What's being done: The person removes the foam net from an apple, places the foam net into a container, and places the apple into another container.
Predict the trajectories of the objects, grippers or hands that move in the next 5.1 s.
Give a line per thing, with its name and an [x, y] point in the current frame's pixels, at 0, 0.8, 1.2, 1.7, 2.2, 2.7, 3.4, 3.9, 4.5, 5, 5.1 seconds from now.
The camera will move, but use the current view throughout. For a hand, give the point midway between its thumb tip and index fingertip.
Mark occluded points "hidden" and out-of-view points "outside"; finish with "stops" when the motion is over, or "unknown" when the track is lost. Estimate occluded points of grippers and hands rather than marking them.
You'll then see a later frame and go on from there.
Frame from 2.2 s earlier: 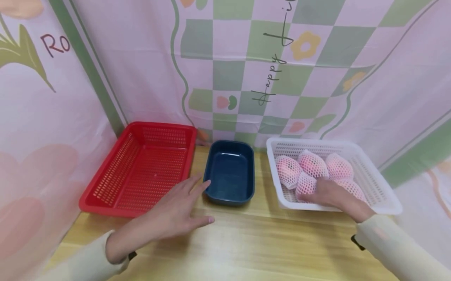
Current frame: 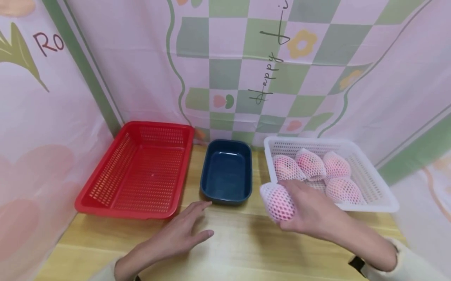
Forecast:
red apple: [280, 204] [252, 234] [247, 234] [239, 234] [237, 234] [235, 234] [232, 234] [230, 236] [229, 233] [225, 228] [225, 228]
white foam net: [278, 203] [249, 234] [245, 234] [237, 234] [236, 234] [235, 234] [233, 234] [231, 236] [232, 235] [232, 230] [232, 230]
left hand: [222, 216] [228, 224] [234, 227] [234, 224] [237, 225] [242, 230] [241, 232] [241, 236] [240, 233] [239, 226] [238, 225]
right hand: [287, 204] [261, 235] [258, 236] [249, 236] [247, 235] [245, 232] [240, 231] [239, 233] [241, 231] [243, 226] [244, 226]

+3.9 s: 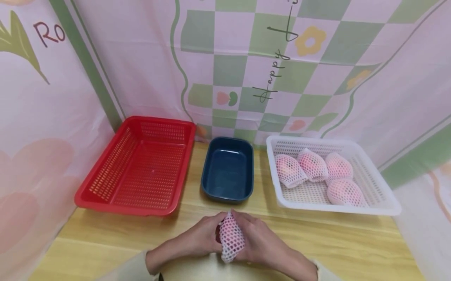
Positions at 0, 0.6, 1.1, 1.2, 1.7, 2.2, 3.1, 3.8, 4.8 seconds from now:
red apple: [230, 235] [229, 232] [226, 227] [225, 227] [222, 222] [216, 219] [205, 206] [189, 173] [154, 131]
white foam net: [231, 236] [233, 234] [233, 230] [233, 230] [236, 226] [244, 206] [239, 170] [234, 154] [231, 157]
left hand: [241, 236] [240, 233] [239, 225] [238, 225] [236, 221] [230, 216] [219, 203] [200, 169] [170, 126]
right hand: [239, 233] [241, 231] [243, 226] [245, 225] [252, 223] [263, 203] [255, 168] [253, 152] [243, 152]

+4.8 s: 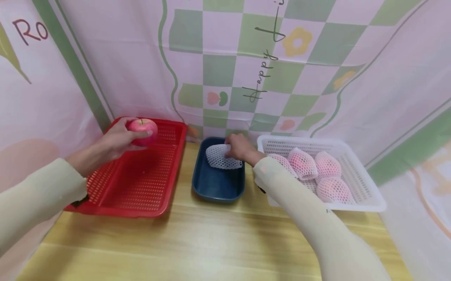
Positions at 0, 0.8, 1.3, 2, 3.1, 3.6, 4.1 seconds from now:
red apple: [143, 132] [140, 140] [140, 143] [141, 145] stops
left hand: [160, 126] [154, 136] [152, 139] [147, 140] [145, 143] [145, 140] [143, 138]
right hand: [235, 151] [244, 147] [262, 148] [288, 156] [291, 166] [288, 169] [285, 172]

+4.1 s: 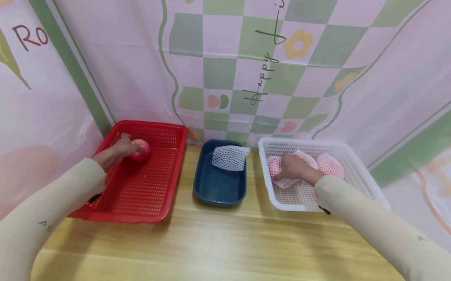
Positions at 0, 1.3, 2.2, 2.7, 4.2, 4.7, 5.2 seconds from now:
red apple: [278, 169] [278, 168] [283, 164] [282, 168] [266, 207] [258, 224] [251, 231]
white foam net: [278, 171] [278, 170] [282, 165] [282, 169] [264, 206] [255, 224] [249, 231]
left hand: [143, 142] [151, 140] [162, 144] [168, 150] [200, 191] [208, 207] [214, 222]
right hand: [287, 174] [286, 171] [293, 164] [292, 170] [275, 206] [268, 224] [262, 232]

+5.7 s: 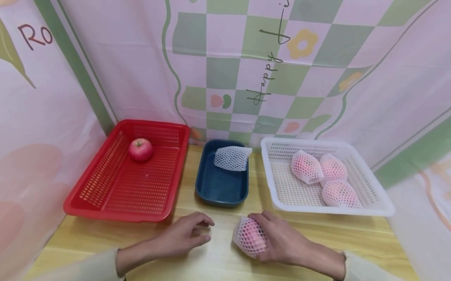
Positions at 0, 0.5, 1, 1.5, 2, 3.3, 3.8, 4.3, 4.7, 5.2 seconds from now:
red apple: [252, 237] [248, 238] [245, 238] [243, 237] [240, 235] [233, 234] [229, 233] [224, 231] [219, 226] [208, 216]
white foam net: [250, 237] [246, 238] [243, 238] [243, 237] [241, 235] [241, 234] [242, 235] [247, 225] [246, 206] [238, 190]
left hand: [222, 232] [233, 233] [240, 237] [242, 234] [245, 235] [247, 234] [245, 232] [240, 230] [233, 224] [222, 213]
right hand: [262, 237] [258, 237] [254, 239] [252, 238] [248, 234] [248, 231] [253, 228] [265, 220] [264, 204] [255, 187]

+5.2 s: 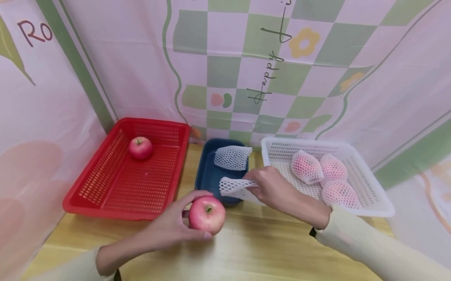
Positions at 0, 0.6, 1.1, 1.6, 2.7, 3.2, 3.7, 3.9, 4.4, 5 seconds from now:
red apple: [207, 215] [182, 186] [167, 162] [163, 152] [166, 149] stops
white foam net: [238, 189] [228, 184] [223, 184] [225, 181] [231, 179] stops
left hand: [222, 212] [195, 184] [180, 159] [175, 147] [175, 144] stops
right hand: [255, 186] [245, 182] [240, 180] [240, 173] [263, 165] [291, 160] [316, 164] [323, 168] [328, 168] [322, 168]

